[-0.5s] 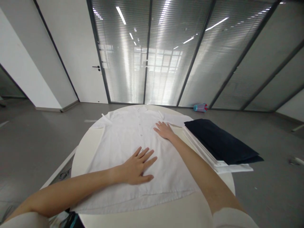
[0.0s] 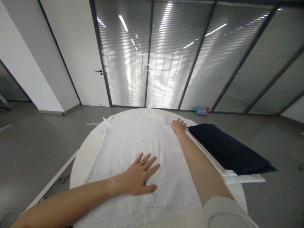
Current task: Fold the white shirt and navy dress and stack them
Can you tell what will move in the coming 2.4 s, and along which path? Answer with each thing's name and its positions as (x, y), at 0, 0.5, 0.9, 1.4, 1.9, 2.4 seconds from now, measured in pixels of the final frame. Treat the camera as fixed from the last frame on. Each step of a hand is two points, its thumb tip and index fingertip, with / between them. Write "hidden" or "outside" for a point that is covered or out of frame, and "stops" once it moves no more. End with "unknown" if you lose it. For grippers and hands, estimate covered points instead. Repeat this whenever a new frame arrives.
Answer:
white button-up shirt: (142, 157) (141, 156) (142, 159) (146, 159) (151, 158) (143, 161)
right hand: (175, 121)/(179, 119) (180, 124)/(181, 123) (147, 129)/(146, 127) (148, 143)/(148, 143) (148, 143)/(147, 143) (149, 144)/(148, 146)

